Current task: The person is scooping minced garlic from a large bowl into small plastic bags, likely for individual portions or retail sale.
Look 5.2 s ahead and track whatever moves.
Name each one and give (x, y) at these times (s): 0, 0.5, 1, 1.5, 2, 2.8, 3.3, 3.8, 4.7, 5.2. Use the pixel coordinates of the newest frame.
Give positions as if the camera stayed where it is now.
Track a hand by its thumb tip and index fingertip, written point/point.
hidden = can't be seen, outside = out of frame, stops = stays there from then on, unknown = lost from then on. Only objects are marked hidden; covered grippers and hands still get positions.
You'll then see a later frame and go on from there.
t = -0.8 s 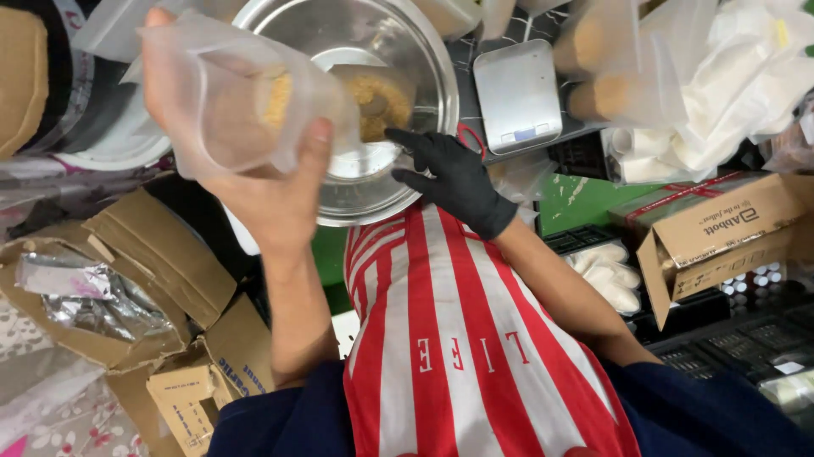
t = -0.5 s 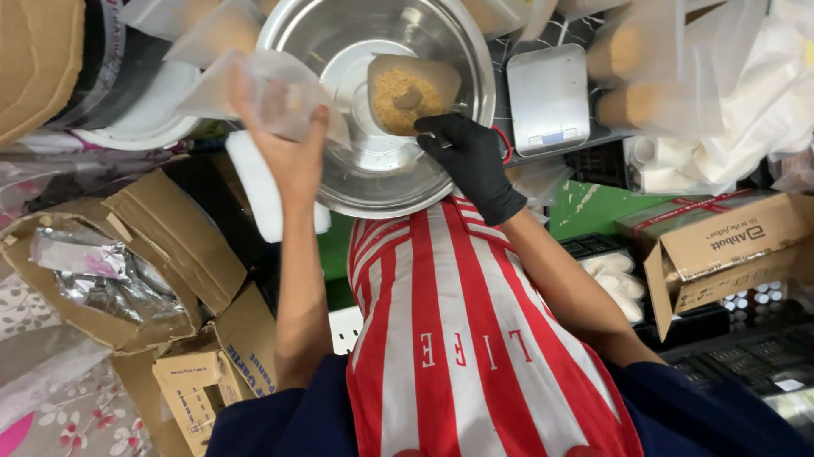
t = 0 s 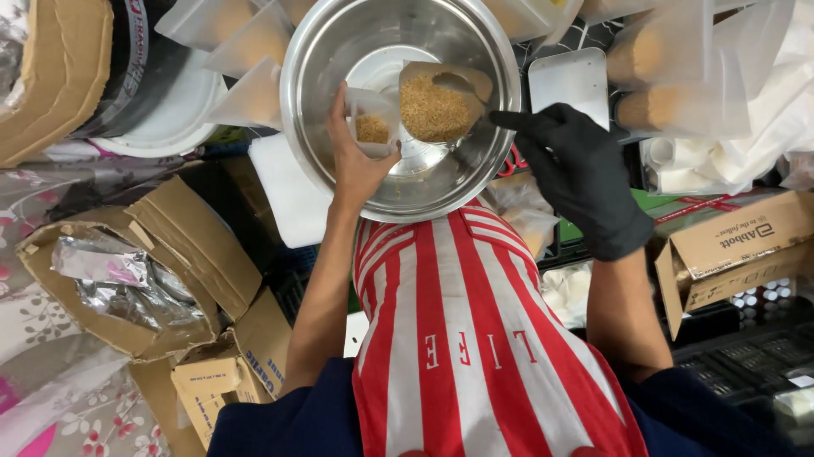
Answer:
translucent plastic pouch of minced garlic: (371, 123) (389, 122) (392, 110) (368, 106) (429, 123) (633, 93) (653, 90) (653, 90) (391, 159) (357, 125)
metal spoon: (481, 102) (412, 131) (457, 117) (507, 110) (537, 105) outside (802, 77) (788, 77) (543, 99) (484, 110)
left hand: (400, 148)/(341, 86) (402, 155)/(372, 81) (404, 150)/(368, 65) (394, 142)/(336, 64) (452, 175)/(410, 53) (613, 159)/(604, 54) (555, 168)/(554, 136) (616, 138)/(614, 57) (435, 168)/(347, 102) (405, 142)/(304, 97)
right hand: (523, 137)/(498, 113) (417, 153)/(399, 138) (512, 112)/(491, 115) (567, 125)/(547, 117) (587, 138)/(571, 124) outside outside outside (626, 86)/(590, 92) (532, 98)/(508, 101)

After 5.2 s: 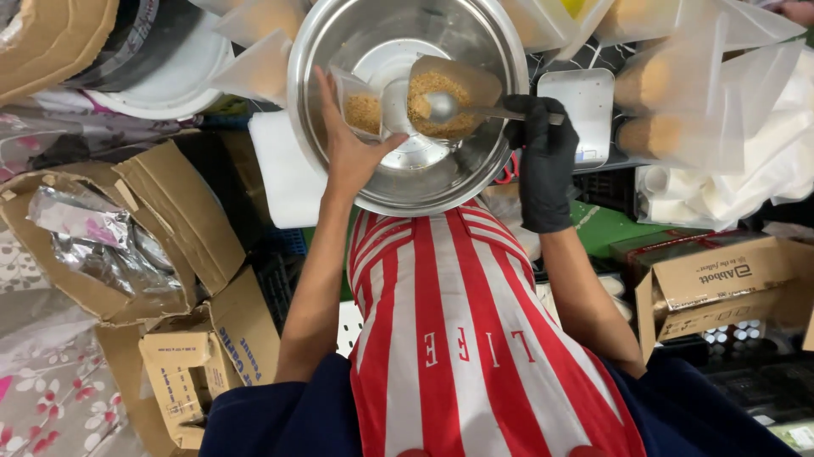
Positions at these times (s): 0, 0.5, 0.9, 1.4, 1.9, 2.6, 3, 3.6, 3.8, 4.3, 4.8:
translucent plastic pouch of minced garlic: (362, 109) (371, 107) (383, 103) (381, 95) (552, 171) (636, 112) (644, 111) (644, 111) (648, 111) (699, 165) (566, 183)
metal spoon: (490, 112) (499, 115) (515, 112) (487, 96) (461, 103) (456, 124) stops
left hand: (407, 133)/(312, 73) (391, 136)/(340, 63) (402, 133)/(354, 61) (403, 128)/(348, 49) (557, 243)/(582, 101) (602, 167)/(604, 73) (547, 160)/(544, 114) (636, 166)/(609, 143) (630, 149)/(621, 139) (642, 147)/(605, 175) (501, 191)/(475, 207)
right hand: (539, 104)/(515, 105) (555, 106)/(527, 109) (579, 109)/(548, 108) (533, 136)/(511, 120) (567, 128)/(549, 101) (764, 173)/(719, 149) (758, 137)/(725, 124) (794, 173)/(761, 208) (784, 174)/(752, 206) (787, 165)/(772, 141) (599, 161)/(648, 129)

